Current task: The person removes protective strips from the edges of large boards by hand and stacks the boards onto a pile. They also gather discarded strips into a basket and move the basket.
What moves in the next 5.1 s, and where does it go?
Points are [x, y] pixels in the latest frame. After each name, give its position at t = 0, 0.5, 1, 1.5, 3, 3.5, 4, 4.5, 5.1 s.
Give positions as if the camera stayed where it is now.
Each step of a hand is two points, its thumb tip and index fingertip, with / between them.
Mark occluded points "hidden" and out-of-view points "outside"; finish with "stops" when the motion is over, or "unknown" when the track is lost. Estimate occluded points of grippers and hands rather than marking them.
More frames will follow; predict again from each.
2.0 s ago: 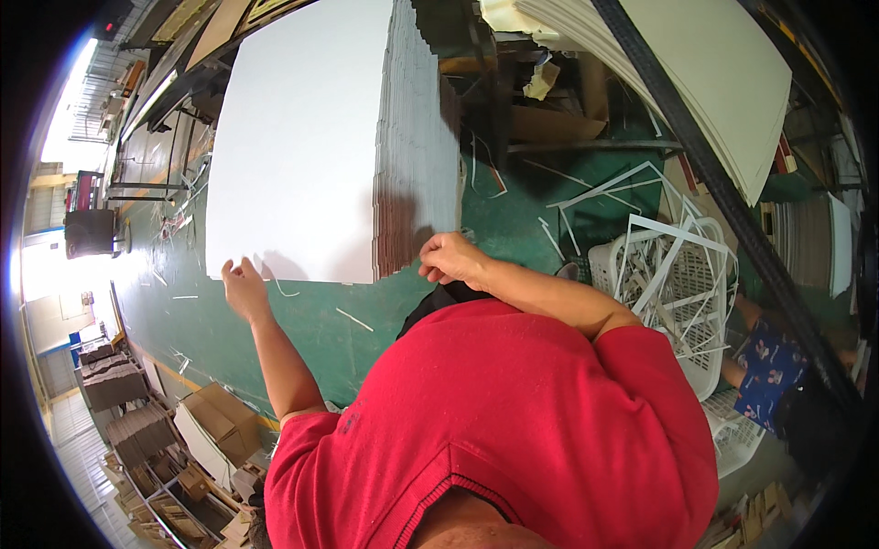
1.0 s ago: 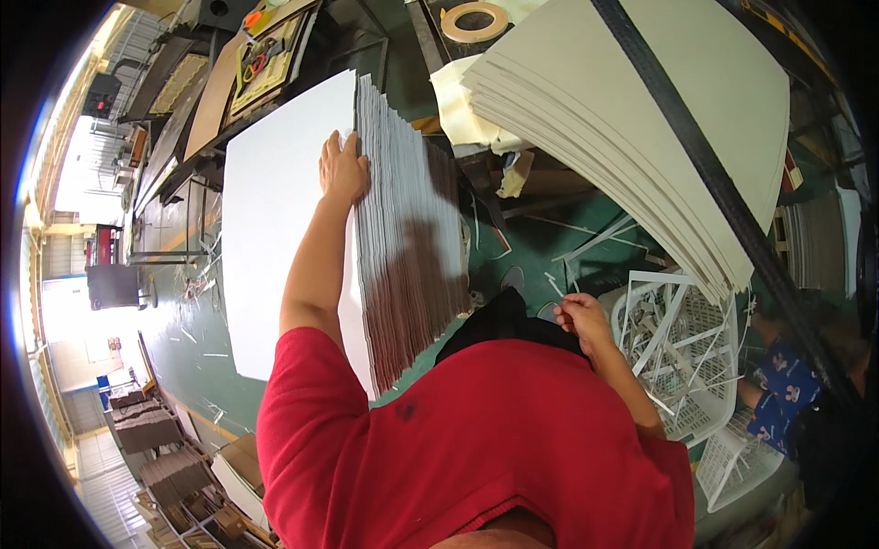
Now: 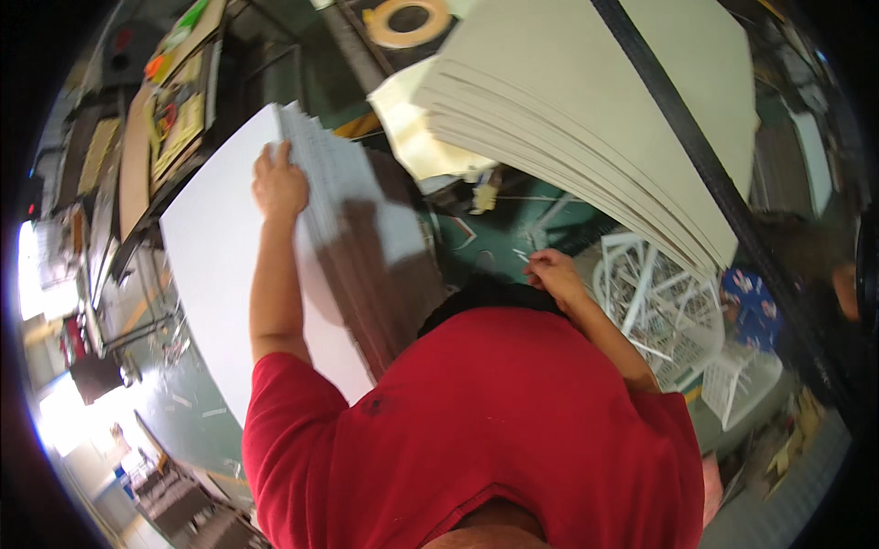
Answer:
large white and grey board: [227, 254] [307, 345] stops
large white and grey board: [611, 89] [611, 89] [611, 89] [614, 86] [623, 96] [590, 157] [613, 112] [572, 126] [563, 199]
long white edge strip: hidden hidden hidden hidden [671, 242] [617, 302] [603, 290] [684, 235] [683, 49]
left hand: [290, 167]/[286, 143] [295, 166]/[278, 147] [618, 207]/[605, 178] [668, 227]/[644, 198] [671, 238]/[667, 257] [613, 309]/[620, 312] [595, 282]/[595, 264] [521, 320]/[519, 293] [446, 320]/[453, 294]
right hand: [531, 261]/[529, 260] [656, 266]/[653, 265] [730, 244]/[726, 234] [745, 256]/[731, 234] [744, 259]/[735, 244] [681, 332]/[686, 322] [668, 341]/[677, 337] [725, 281]/[708, 275] [797, 162]/[786, 164]

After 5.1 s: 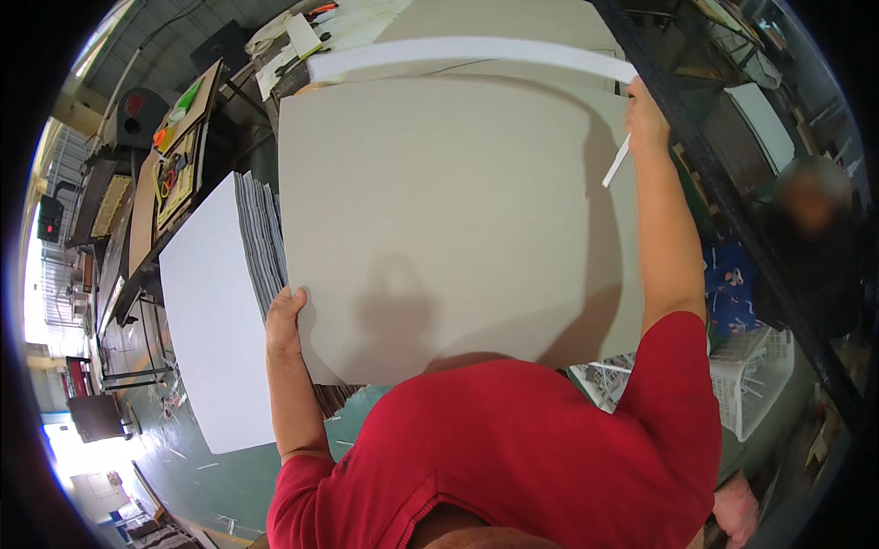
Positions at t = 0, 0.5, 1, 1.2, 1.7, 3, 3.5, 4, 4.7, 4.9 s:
large white and grey board: [453, 220] [478, 200] [469, 202] [470, 201] [499, 208] [154, 453] [210, 409] [202, 409] [202, 410] [199, 402]
long white edge strip: [474, 48] [705, 166] [680, 322] [657, 333] hidden hidden hidden hidden hidden hidden
left hand: [303, 288]/[318, 277] [285, 291]/[294, 281] [276, 285]/[288, 280] [280, 288]/[295, 286] [311, 300]/[324, 291] [182, 520]/[189, 518] [233, 485]/[235, 483] stops
right hand: [640, 80]/[636, 92] [738, 257]/[734, 262] [708, 382]/[704, 389] [695, 365]/[695, 368] [669, 285]/[648, 269] unknown

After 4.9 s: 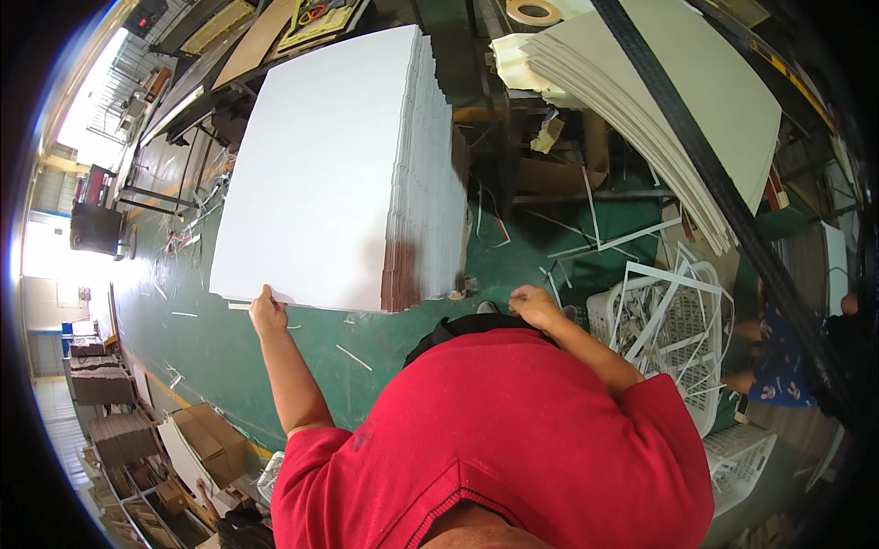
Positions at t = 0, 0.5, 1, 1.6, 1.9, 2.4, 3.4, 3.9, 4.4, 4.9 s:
large white and grey board: [316, 165] [319, 166] [322, 186] [340, 175] [389, 135] stops
large white and grey board: [694, 96] [694, 96] [694, 96] [694, 96] [694, 96] [694, 96] [750, 153] [711, 150] [665, 177] [664, 158]
long white edge strip: hidden hidden hidden hidden hidden hidden hidden [641, 143] [596, 180] [678, 146]
left hand: [265, 284]/[267, 288] [266, 282]/[269, 284] [269, 287]/[271, 288] [275, 291]/[270, 299] [306, 279]/[287, 281] [489, 216]/[481, 204] [515, 244]/[510, 238] [577, 237]/[575, 233] [602, 221]/[606, 208] [604, 189]/[610, 186]
right hand: [511, 302]/[512, 297] [521, 299]/[522, 293] [533, 297]/[534, 293] [568, 292]/[567, 290] [654, 274]/[651, 272] [741, 243]/[740, 239] [735, 213]/[731, 208] [681, 224]/[677, 235] [647, 285]/[651, 262] [716, 234]/[689, 224]

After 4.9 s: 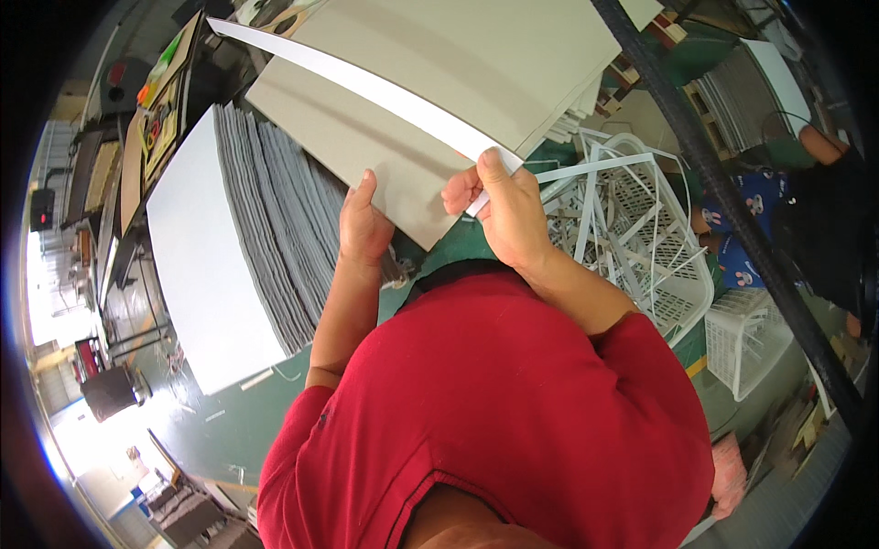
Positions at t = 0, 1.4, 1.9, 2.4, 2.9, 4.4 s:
large white and grey board: [433, 82] [438, 70] [437, 80] [427, 86] [432, 83] outside
long white edge strip: [371, 89] [664, 219] hidden hidden hidden hidden
white edge strip with thin tail: hidden [626, 58] [639, 54] [709, 118] [664, 282] hidden
left hand: [368, 172]/[385, 158] [260, 214]/[276, 209] [263, 216]/[275, 215] [265, 229]/[279, 226] [282, 223]/[295, 220] [364, 42]/[380, 27]
right hand: [497, 147]/[461, 154] [679, 309]/[675, 319] [682, 102]/[666, 105] [697, 189]/[690, 188] [686, 294]/[694, 289] [640, 110]/[609, 102]

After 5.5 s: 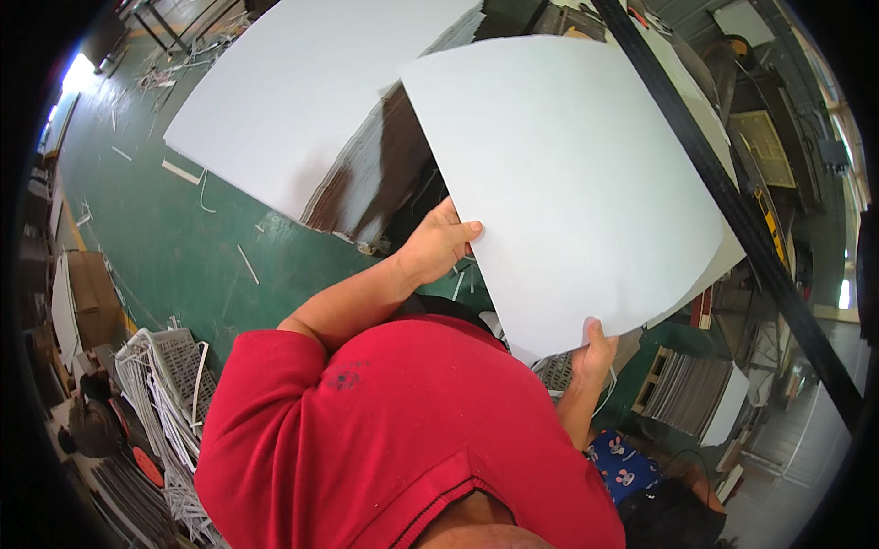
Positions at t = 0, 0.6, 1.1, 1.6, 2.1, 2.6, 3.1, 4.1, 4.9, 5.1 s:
large white and grey board: [577, 185] [313, 80] [270, 97] [267, 98] [283, 98] [292, 98] [341, 71] stops
large white and grey board: hidden [667, 184] [667, 184] [667, 184] [667, 184] [667, 184] [667, 184] [688, 218] [649, 255] [654, 249]
long white edge strip: hidden hidden hidden hidden hidden hidden hidden [660, 213] [578, 271] [582, 272]
left hand: [481, 229]/[488, 198] [234, 145]/[237, 136] [219, 170]/[219, 188] [222, 167]/[219, 186] [221, 170]/[220, 184] [217, 172]/[214, 183] [211, 185]/[221, 203] [409, 259]/[405, 263] [562, 246]/[561, 236] [580, 230]/[580, 221]
right hand: [593, 320]/[607, 295] [379, 150]/[381, 146] [320, 187]/[322, 196] [316, 194]/[320, 203] [318, 198]/[321, 206] [308, 198]/[316, 210] [440, 227]/[435, 234] [676, 298]/[670, 294] [608, 401]/[603, 390] [626, 413]/[630, 410]

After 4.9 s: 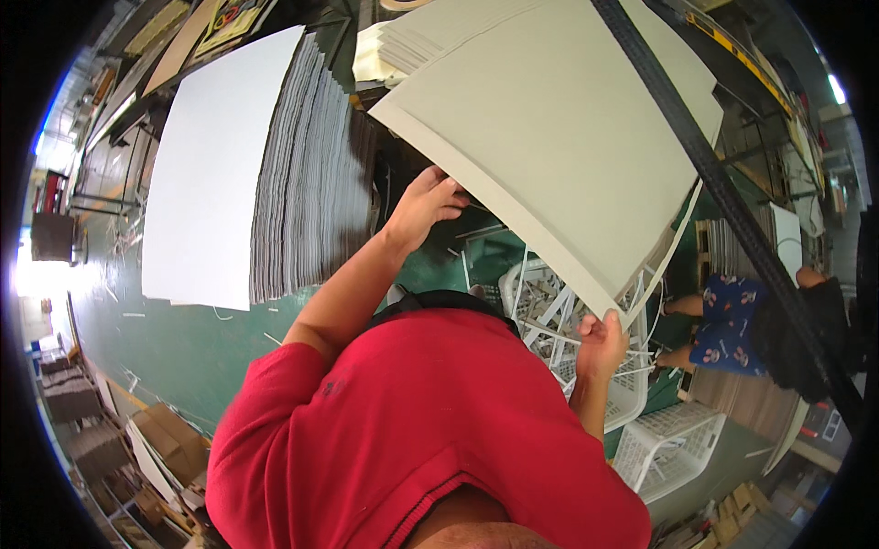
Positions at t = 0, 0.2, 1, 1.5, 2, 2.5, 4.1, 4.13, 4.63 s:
large white and grey board: [563, 137] [562, 128] [567, 125] [556, 136] [548, 171] [557, 156] [525, 126] [515, 113] [512, 91]
long white edge strip: [494, 199] [498, 197] [492, 192] [493, 189] [497, 149] [576, 155] [706, 405] [703, 412] [607, 440]
left hand: [456, 186]/[460, 176] [464, 160]/[467, 151] [473, 164]/[482, 162] [483, 228]/[489, 225] [477, 210]/[484, 205] [482, 218]/[486, 200] [349, 71]/[364, 72] [346, 63]/[363, 62] [374, 129]/[392, 128]
right hand: [615, 314]/[607, 304] [644, 318]/[651, 312] [552, 291]/[571, 255] [615, 250]/[630, 230] [603, 200]/[616, 181] [665, 193]/[684, 200] [665, 415]/[661, 405] [662, 418]/[658, 406] [586, 459]/[586, 460]

